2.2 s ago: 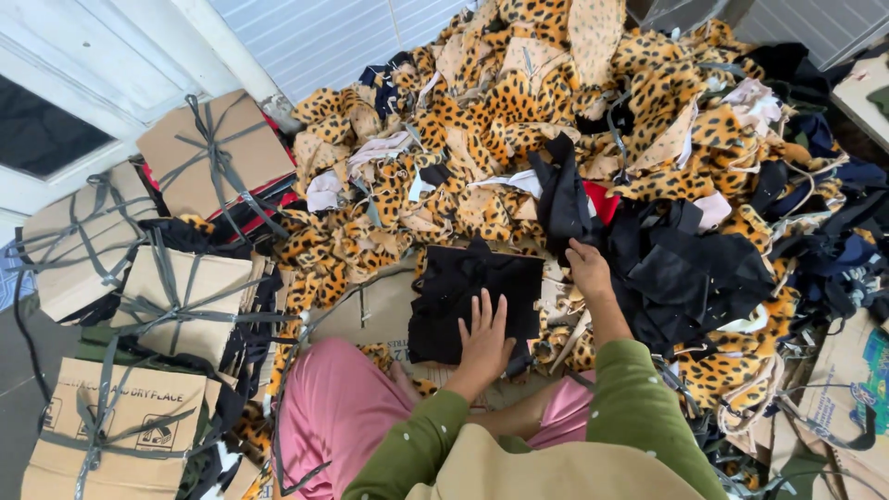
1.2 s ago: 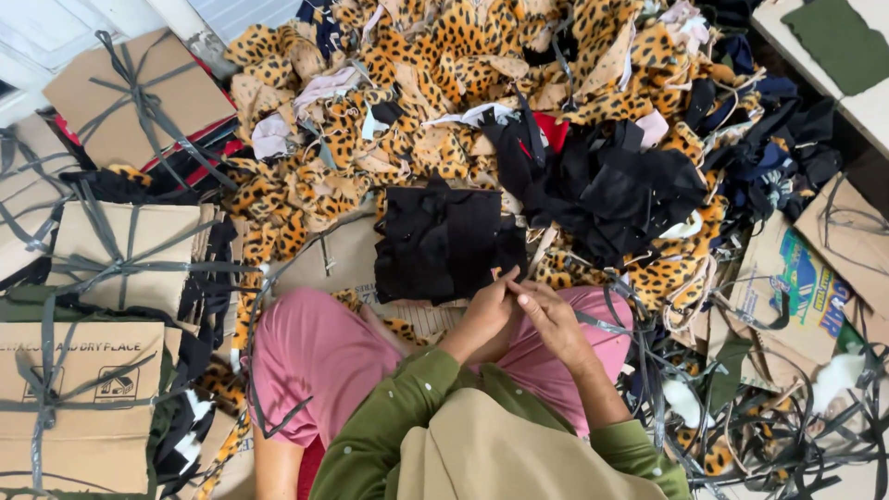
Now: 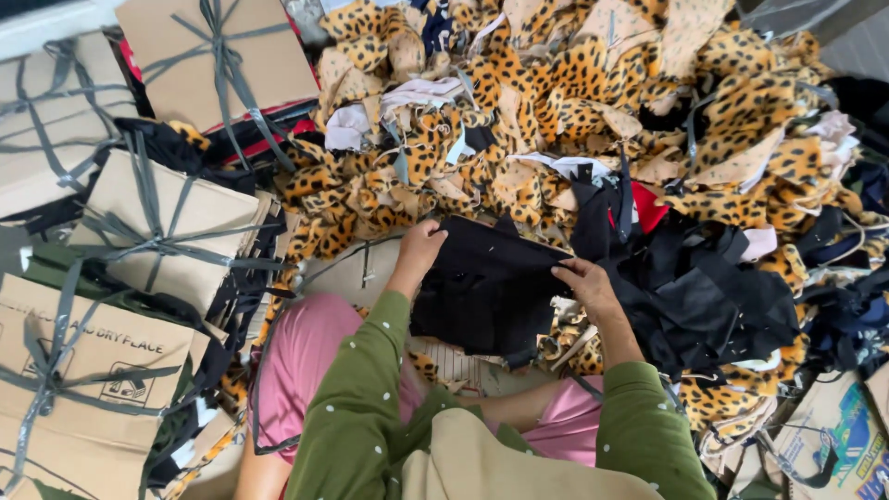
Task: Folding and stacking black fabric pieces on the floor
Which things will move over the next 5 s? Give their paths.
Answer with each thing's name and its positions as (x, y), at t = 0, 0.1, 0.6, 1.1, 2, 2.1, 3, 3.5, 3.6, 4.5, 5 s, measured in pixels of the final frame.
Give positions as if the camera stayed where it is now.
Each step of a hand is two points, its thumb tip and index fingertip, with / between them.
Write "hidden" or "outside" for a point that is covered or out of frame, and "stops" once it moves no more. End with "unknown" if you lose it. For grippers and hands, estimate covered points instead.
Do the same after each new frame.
ragged black fabric piece: hidden hidden hidden hidden (647, 335) (624, 340) (537, 326) (504, 293) (493, 297) (480, 291) (460, 299)
left hand: (446, 231)/(438, 225) (449, 229)/(442, 220) (471, 266)/(461, 236) (472, 271)/(458, 240) (601, 326)/(594, 310) (589, 332)/(584, 326) (481, 344)/(484, 325) (446, 299)/(444, 288) (451, 299)/(445, 286) (420, 315)/(421, 303) (416, 314)/(420, 300)
right hand: (553, 269)/(558, 263) (554, 265)/(562, 257) (478, 282)/(486, 253) (484, 277)/(489, 250) (584, 354)/(601, 327) (554, 370)/(571, 340) (590, 303)/(568, 292) (511, 292)/(521, 300) (499, 292)/(517, 311) (502, 283)/(505, 284) (473, 287)/(476, 291)

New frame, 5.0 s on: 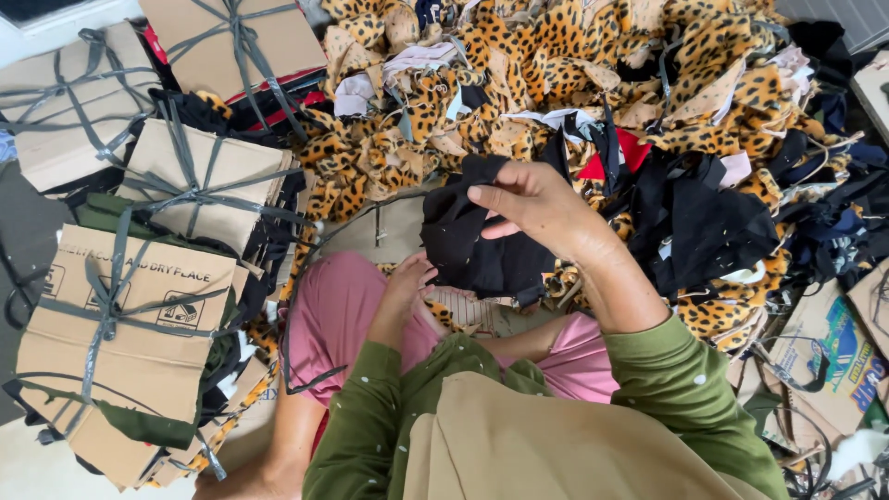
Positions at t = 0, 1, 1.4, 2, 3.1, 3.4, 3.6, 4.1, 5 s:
ragged black fabric piece: (469, 208) (538, 206) (498, 211) (567, 172) (483, 232) (495, 235) (496, 235) (485, 242) (490, 241)
narrow black fabric strip: (554, 156) (554, 156) (554, 156) (554, 156) (554, 156) (554, 156) (554, 156) (554, 156) (599, 177)
left hand: (426, 264)/(429, 254) (410, 265)/(411, 255) (402, 266)/(401, 254) (398, 266)/(397, 255) (471, 265)/(451, 236) (470, 263)/(451, 236) (487, 257)/(472, 228) (489, 256)/(481, 230) (502, 249)/(485, 223)
right hand: (480, 195)/(482, 202) (569, 204)/(570, 199) (514, 207)/(512, 194) (597, 187)/(586, 178) (508, 243)/(513, 207) (539, 223)/(540, 204) (505, 232)/(512, 195) (482, 244)/(488, 218) (595, 192)/(600, 188)

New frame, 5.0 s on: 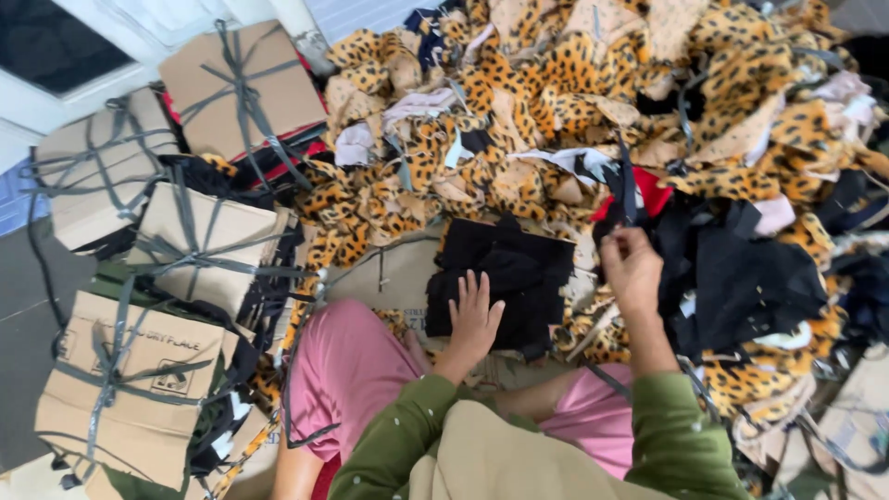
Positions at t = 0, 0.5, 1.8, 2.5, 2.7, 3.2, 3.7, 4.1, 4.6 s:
narrow black fabric strip: (608, 226) (506, 379) (480, 288) (491, 281) (497, 284) (490, 283) (490, 283) (490, 283) hidden
small black fabric scrap: hidden hidden hidden hidden hidden (665, 321) (618, 335) (561, 389) (512, 272)
left hand: (502, 303)/(486, 273) (513, 344)/(519, 332) (453, 279)/(432, 253) (480, 298)/(464, 270) (501, 305)/(487, 273) (659, 349)/(648, 309) (630, 349)/(621, 335) (556, 376)/(552, 359) (477, 291)/(490, 277)
right hand: (607, 239)/(614, 234) (528, 366)/(516, 358) (481, 295)/(482, 265) (482, 292)/(486, 265) (501, 294)/(502, 269) (668, 328)/(688, 319) (588, 379)/(589, 363) (569, 370)/(541, 344) (541, 288)/(537, 279)

